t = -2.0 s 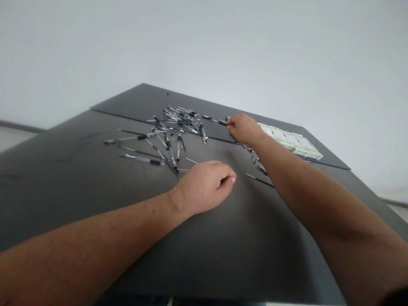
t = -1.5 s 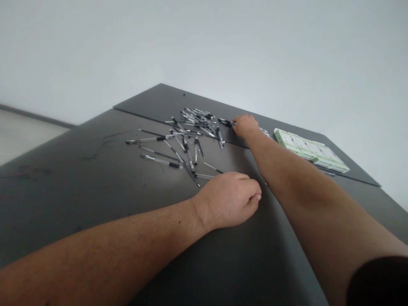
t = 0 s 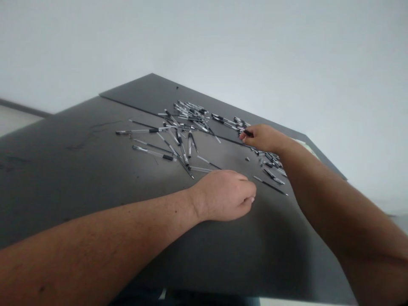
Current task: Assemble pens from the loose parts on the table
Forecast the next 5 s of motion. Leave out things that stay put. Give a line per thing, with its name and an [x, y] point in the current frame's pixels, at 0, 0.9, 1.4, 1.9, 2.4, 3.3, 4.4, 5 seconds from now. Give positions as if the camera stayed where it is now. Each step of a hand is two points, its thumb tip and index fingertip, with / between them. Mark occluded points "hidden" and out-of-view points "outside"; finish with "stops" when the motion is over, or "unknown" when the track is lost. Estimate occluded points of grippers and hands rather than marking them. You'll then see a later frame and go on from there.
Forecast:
clear pen barrel with black grip: [250, 134] [274, 180] [305, 184] [311, 222] [329, 203] [286, 181] [274, 180] [272, 181]
thin black ink refill: [271, 185] [273, 184] [327, 191] [277, 208] [283, 183] [242, 155] [254, 162] [253, 163]
left hand: [247, 197]/[245, 203] [241, 194]/[239, 201] [240, 188]/[241, 186] [247, 202]/[241, 206] [232, 169]/[224, 169] [224, 133]/[220, 139] [235, 137]/[225, 144] [232, 139]/[227, 145]
right hand: [245, 139]/[240, 140] [265, 181]/[266, 184] [270, 176]/[267, 176] [266, 205]/[271, 210] [275, 183]/[272, 184] [261, 179]/[258, 169] [257, 177]/[246, 173] [257, 178]/[245, 174]

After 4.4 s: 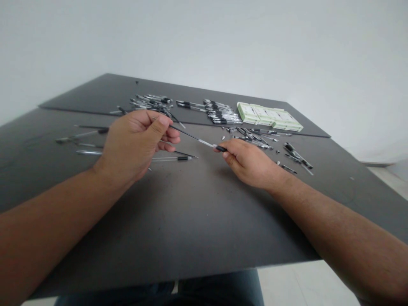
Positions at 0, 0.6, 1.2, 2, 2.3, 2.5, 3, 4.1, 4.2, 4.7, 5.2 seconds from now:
clear pen barrel with black grip: [224, 150] [224, 151] [224, 151] [223, 152] [223, 152] [217, 159] [214, 164] [248, 121] [248, 119] [248, 119] [245, 122]
thin black ink refill: [188, 134] [188, 135] [189, 135] [190, 136] [196, 144] [200, 157] hidden hidden hidden hidden hidden
small silver pen tip: [223, 138] [223, 138] [223, 138] [223, 138] [223, 138] [223, 138] [223, 138] [223, 138] [225, 141] [208, 144] [215, 149]
left hand: [177, 114]/[170, 124] [176, 117]/[171, 125] [169, 118]/[171, 125] [174, 118]/[173, 126] [188, 135]/[183, 138] [196, 157]/[197, 156] [194, 164]/[194, 163] [218, 136]/[217, 134] [222, 138]/[220, 136] [215, 133]/[213, 135] [215, 148]/[211, 148]
right hand: [223, 154]/[213, 153] [223, 155]/[213, 154] [222, 154]/[213, 153] [222, 155]/[212, 153] [222, 156]/[212, 153] [217, 164]/[211, 160] [215, 168]/[213, 167] [245, 124]/[242, 122] [246, 124]/[243, 121] [245, 124]/[243, 121] [242, 126]/[243, 125]

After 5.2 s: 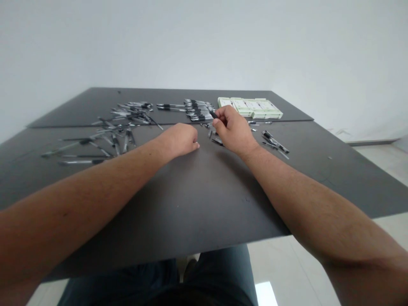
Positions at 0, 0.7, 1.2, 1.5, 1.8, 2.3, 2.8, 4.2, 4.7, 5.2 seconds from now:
clear pen barrel with black grip: [216, 116] [214, 118] [214, 120] [209, 124] [200, 135] [191, 149] [189, 150] stops
small silver pen tip: [197, 146] [194, 144] [184, 139] [177, 135] [161, 143] [164, 140] [175, 148] [178, 152] stops
left hand: [195, 145]/[193, 145] [191, 143]/[189, 142] [190, 145]/[190, 146] [175, 140]/[174, 140] [163, 148]/[158, 144] [168, 141]/[159, 141] [176, 149]/[167, 148] [176, 153]/[172, 153] stops
right hand: [213, 121]/[214, 119] [212, 122]/[213, 120] [212, 124]/[212, 122] [208, 129]/[207, 127] [200, 140]/[199, 138] [192, 153]/[190, 152] [190, 154]/[187, 154] stops

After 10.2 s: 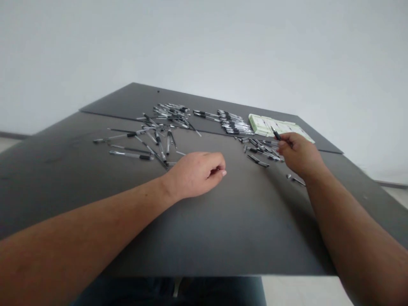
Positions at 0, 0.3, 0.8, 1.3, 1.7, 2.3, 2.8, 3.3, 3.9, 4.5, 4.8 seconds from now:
clear pen barrel with black grip: [280, 139] [285, 144] [280, 153] [270, 156] [253, 168] [246, 162] [241, 164] [239, 166] [238, 167] [239, 166] [244, 151]
small silver pen tip: [273, 130] [276, 139] [269, 146] [261, 147] [252, 158] [236, 158] [230, 160] hidden hidden hidden hidden
clear pen cap with black clip: [263, 165] [263, 165] [263, 165] [260, 162] [235, 169] [221, 151] [222, 156] [226, 162] [226, 164] [227, 162] [232, 145]
left hand: [220, 171]/[219, 174] [220, 171]/[216, 173] [219, 173]/[215, 175] [221, 173]/[218, 175] [228, 175]/[229, 173] [216, 155]/[214, 154] [217, 159]/[215, 157] [221, 164]/[219, 161] [223, 165]/[220, 164] [224, 164]/[221, 156] [225, 171]/[223, 171]
right hand: [278, 144]/[274, 141] [280, 149]/[278, 149] [267, 159]/[268, 159] [257, 164]/[259, 163] [231, 174]/[235, 171] [245, 163]/[240, 164] [243, 163]/[235, 163] [239, 166]/[231, 166] [237, 168]/[230, 163] [239, 167]/[232, 162] [242, 152]/[239, 151]

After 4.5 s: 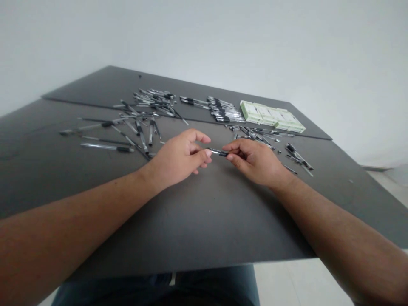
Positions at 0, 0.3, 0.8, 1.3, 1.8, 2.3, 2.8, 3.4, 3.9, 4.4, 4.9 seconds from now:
clear pen barrel with black grip: [228, 155] [234, 139] [198, 104] stops
clear pen cap with black clip: [215, 151] [222, 133] [188, 101] [187, 101] hidden hidden hidden hidden hidden hidden hidden
clear pen barrel with black grip: hidden hidden hidden hidden hidden [261, 143] [257, 142] [264, 126] [277, 129] [273, 134] [270, 136]
left hand: [211, 154]/[208, 145] [213, 161]/[211, 161] [213, 161]/[212, 164] [214, 162]/[213, 165] [208, 161]/[209, 165] [207, 162]/[205, 165] [208, 164]/[205, 167] [207, 166]/[204, 168] [208, 167]/[204, 170] stops
right hand: [228, 156]/[221, 151] [233, 140]/[229, 139] [202, 109]/[199, 109] [199, 104]/[199, 103] [269, 120]/[265, 120] [260, 139]/[256, 139] [253, 145]/[249, 142] [267, 131]/[263, 128] [275, 136]/[269, 134] [267, 139]/[267, 139] [265, 140]/[266, 141]

